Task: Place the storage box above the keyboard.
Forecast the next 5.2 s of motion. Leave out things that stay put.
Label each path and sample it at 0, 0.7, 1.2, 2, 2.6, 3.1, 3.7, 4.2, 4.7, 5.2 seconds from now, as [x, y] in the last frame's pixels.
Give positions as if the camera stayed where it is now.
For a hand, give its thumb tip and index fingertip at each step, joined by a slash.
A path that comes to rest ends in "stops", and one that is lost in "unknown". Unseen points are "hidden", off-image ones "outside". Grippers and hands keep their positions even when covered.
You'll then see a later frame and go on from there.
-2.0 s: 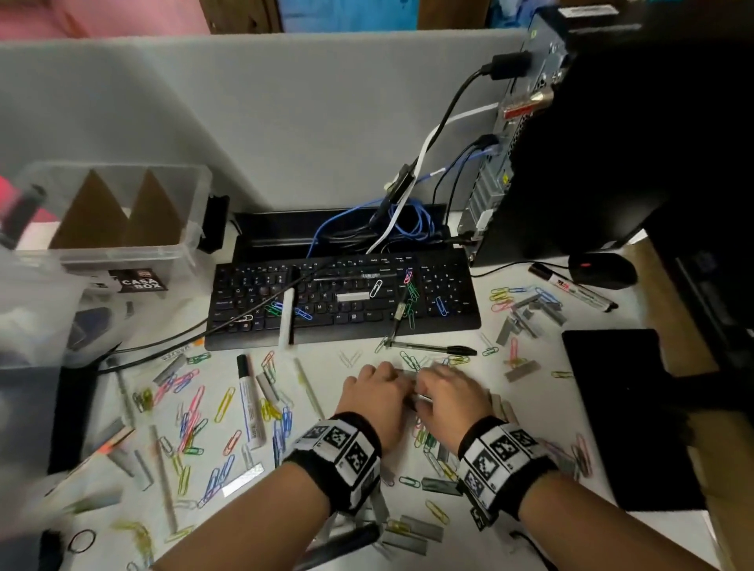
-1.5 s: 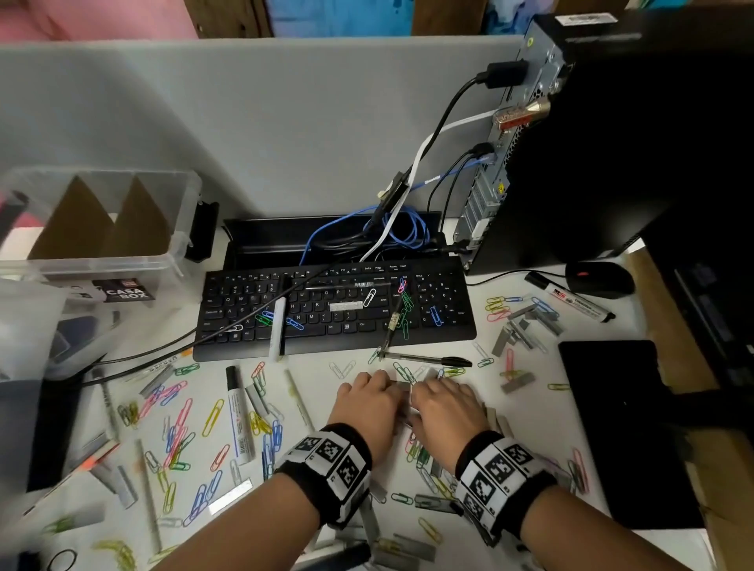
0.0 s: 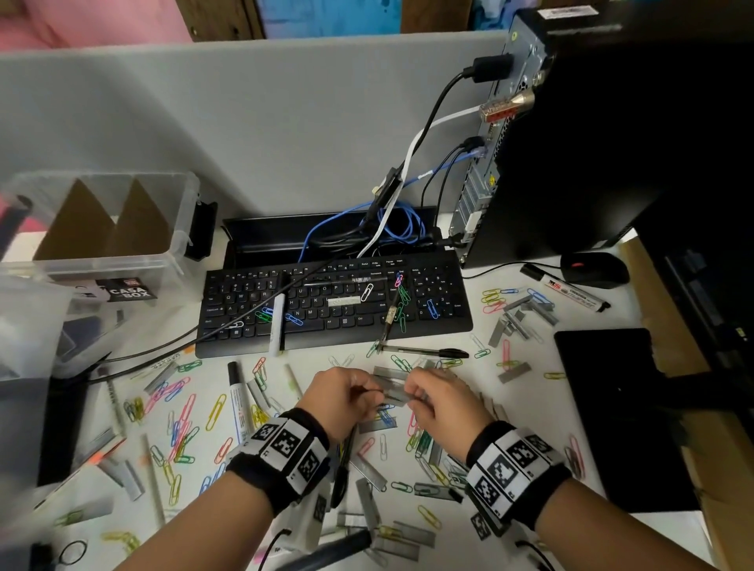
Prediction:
clear storage box with cardboard dividers: [104, 239] [104, 239] [104, 239] [104, 239] [104, 227] [101, 229] [105, 228] [107, 226] [110, 222] [219, 194]
grey staple strip: [394, 390] [392, 389] [381, 392] [350, 325] [336, 375] [318, 376] stops
left hand: [380, 397]/[386, 401] [384, 392]/[386, 383] [378, 380]/[374, 355] [208, 265]/[170, 227] [185, 263]/[175, 251] [180, 270]/[172, 253] [169, 265]/[179, 262] [152, 268]/[179, 260] [158, 284]/[186, 269] [236, 289]/[270, 271]
right hand: [413, 398]/[409, 395] [397, 406]/[400, 403] [386, 411]/[362, 365] [332, 348]/[349, 318] [323, 397]/[331, 363] [312, 379]/[318, 341] [347, 367]/[330, 361] [363, 298]/[349, 268] [362, 302]/[351, 279] [353, 209]/[345, 228]

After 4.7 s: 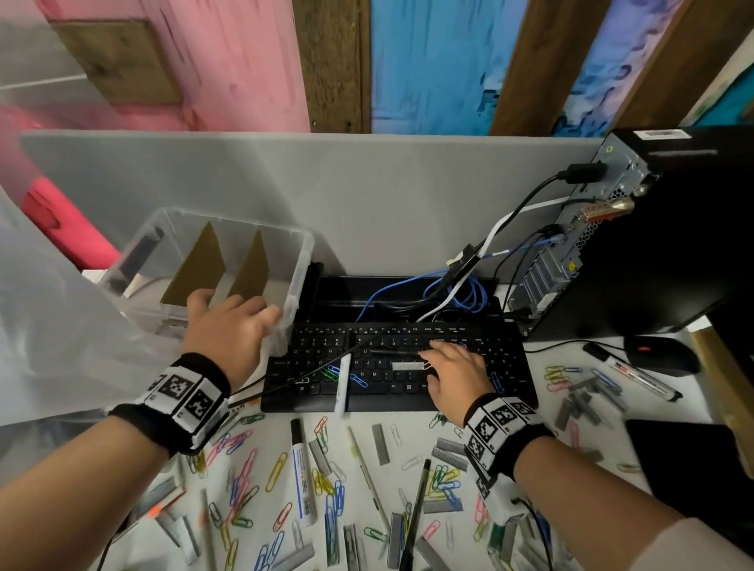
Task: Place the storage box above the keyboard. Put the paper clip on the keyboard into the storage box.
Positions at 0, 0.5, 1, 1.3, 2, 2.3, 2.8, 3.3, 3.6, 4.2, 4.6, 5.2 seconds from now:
clear storage box with cardboard dividers: [210, 276] [326, 264] [356, 270] [367, 271] [379, 245] [345, 253] [346, 257] [335, 256] [312, 265] [305, 285] stops
white marker with black cap: [344, 377] [344, 377] [344, 377] [344, 377] [344, 377] [344, 379] [341, 387] [364, 524] stops
left hand: [247, 338]/[274, 326] [334, 355]/[371, 342] [381, 361]/[421, 348] [393, 334]/[378, 282] [292, 331]/[290, 321] [355, 373]/[345, 323] [351, 391]/[353, 339] [312, 401]/[311, 352] [294, 369]/[289, 348] [298, 391]/[297, 363] [292, 386]/[293, 360] [298, 395]/[307, 385]
right hand: [429, 369]/[417, 344] [453, 289]/[440, 305] [456, 302]/[445, 309] [461, 285]/[451, 293] [481, 256]/[461, 258] [444, 262]/[428, 265] [442, 265]/[426, 270] [430, 268]/[418, 275] [403, 272]/[398, 281] [391, 286]/[389, 293] [397, 284]/[396, 293] [368, 393]/[366, 388]

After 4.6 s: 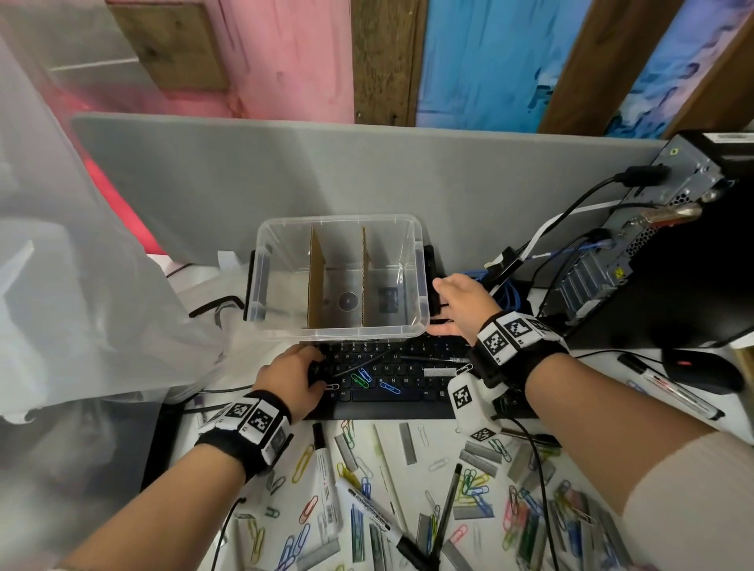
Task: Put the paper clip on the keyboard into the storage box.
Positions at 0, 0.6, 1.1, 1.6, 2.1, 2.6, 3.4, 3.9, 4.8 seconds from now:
blue paper clip: [390, 386] [388, 388] hidden hidden hidden hidden hidden [398, 439] [388, 402]
left hand: [321, 379]/[322, 354] [328, 389]/[336, 379] [331, 381]/[341, 374] [326, 381]/[338, 366] [354, 382]/[371, 364] [356, 378]/[365, 363] [360, 380]/[375, 363] [363, 389]/[375, 380] [373, 383]/[379, 371]
right hand: [433, 282]/[431, 291] [398, 391]/[396, 387] [390, 390]/[384, 376] [396, 391]/[390, 378] [394, 390]/[390, 380] [417, 385]/[413, 376] [403, 442]/[391, 446] [419, 458]/[399, 451] [421, 420]/[417, 419]

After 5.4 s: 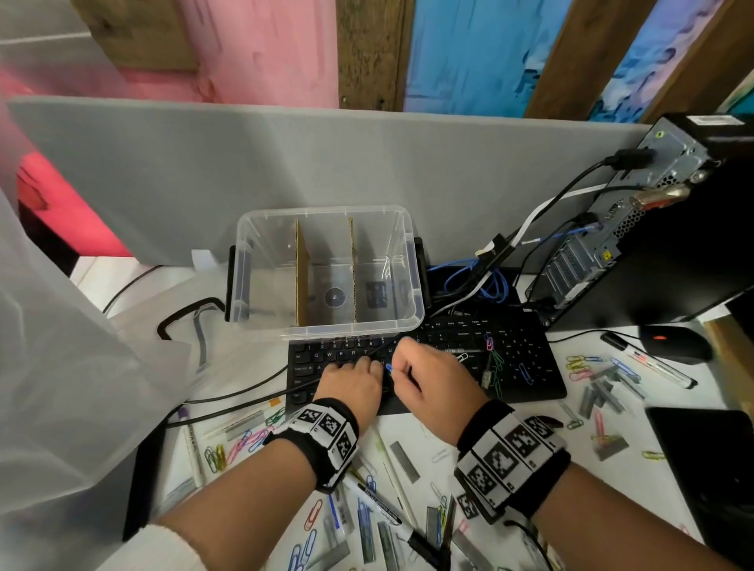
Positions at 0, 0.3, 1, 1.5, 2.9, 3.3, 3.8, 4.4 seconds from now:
clear storage box with cardboard dividers: [326, 272] [326, 272] [326, 272] [326, 272] [323, 272] [331, 269] [354, 294] [413, 328]
blue paper clip: [389, 367] [408, 317] [419, 315] [362, 296] hidden hidden hidden hidden
clear ballpoint pen with black cap: [433, 351] [433, 351] [433, 351] [433, 351] [433, 351] [432, 407] [431, 424] [431, 424]
silver staple strip: [433, 362] [433, 362] [433, 362] hidden [432, 364] [431, 407] hidden hidden
dark pen with pale band: [487, 377] hidden hidden hidden hidden hidden [493, 397] [484, 445]
left hand: [371, 380]/[375, 366] [385, 384]/[385, 371] [373, 384]/[381, 374] [284, 304]/[281, 305] [247, 298]/[227, 291] [249, 303]/[228, 292] [276, 316]/[251, 302] [328, 334]/[307, 321]
right hand: [397, 370]/[403, 376] [414, 321]/[418, 327] [425, 320]/[427, 325] [368, 302]/[368, 307] [454, 362]/[439, 336] [464, 405]/[440, 387] [507, 361]/[492, 333] [530, 399]/[513, 389]

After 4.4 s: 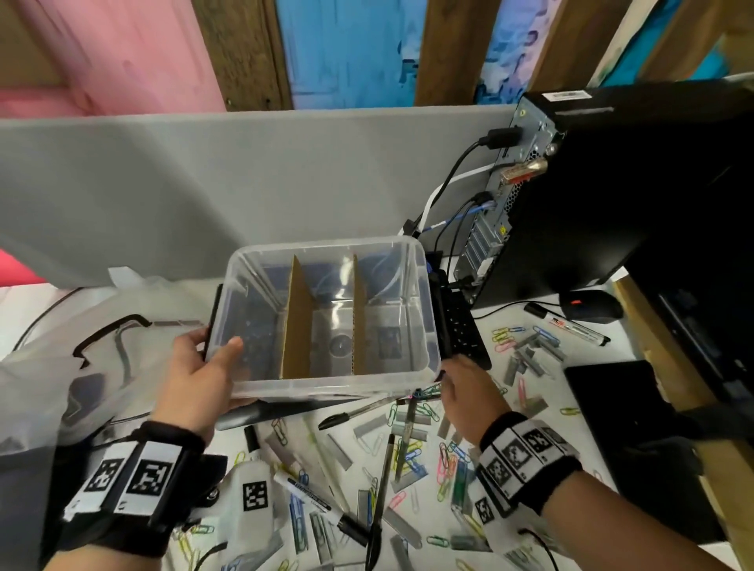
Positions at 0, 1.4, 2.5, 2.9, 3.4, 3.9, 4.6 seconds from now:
clear storage box with cardboard dividers: [326, 320] [258, 279] [288, 263] [275, 267] [265, 267] [261, 295] [315, 320]
black keyboard: [359, 359] [359, 359] [348, 356] [345, 351] stops
left hand: [236, 337]/[218, 327] [175, 308]/[148, 299] [238, 414]/[213, 385] [232, 388]/[215, 374] [235, 377]/[223, 374] [201, 376]/[196, 380] [205, 368]/[209, 333]
right hand: [447, 375]/[435, 367] [345, 270]/[346, 279] [384, 273]/[376, 289] [364, 276]/[360, 291] [351, 274]/[352, 292] [360, 305]/[357, 324] [413, 332]/[407, 348]

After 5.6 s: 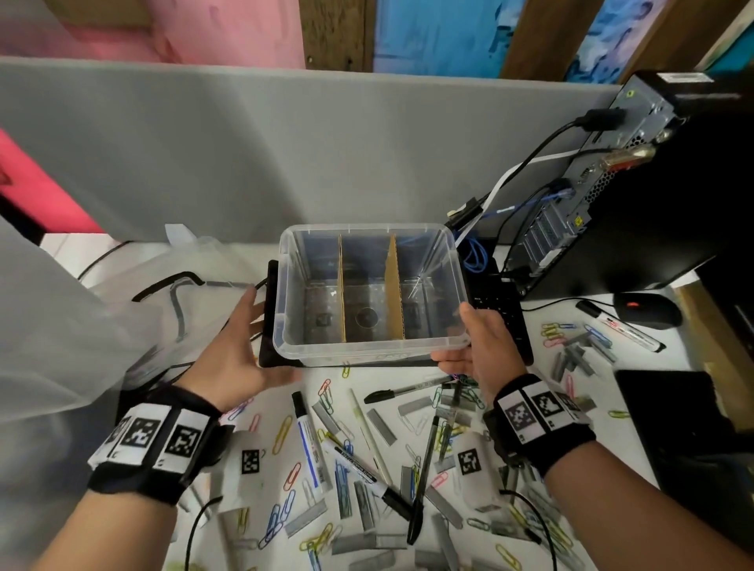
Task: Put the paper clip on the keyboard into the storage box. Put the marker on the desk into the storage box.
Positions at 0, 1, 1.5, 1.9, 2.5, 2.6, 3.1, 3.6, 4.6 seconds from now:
white marker with black cap: [370, 483] [370, 483] [346, 462] [383, 324] [397, 275] [390, 288] [360, 312] [360, 318] [360, 318]
left hand: [310, 378]/[281, 273] [315, 358]/[285, 292] [331, 356]/[302, 286] [338, 357]/[306, 278] [333, 359]/[301, 274] [333, 360]/[301, 277] [335, 364]/[303, 275] [337, 364]/[304, 276] [333, 361]/[306, 281]
right hand: [461, 300]/[456, 313] [383, 445]/[396, 453] [371, 477]/[376, 469] [402, 292]/[373, 296] [391, 274]/[388, 239] [385, 279]/[382, 249] [372, 281]/[350, 272] [396, 252]/[378, 256] [472, 320]/[467, 293]

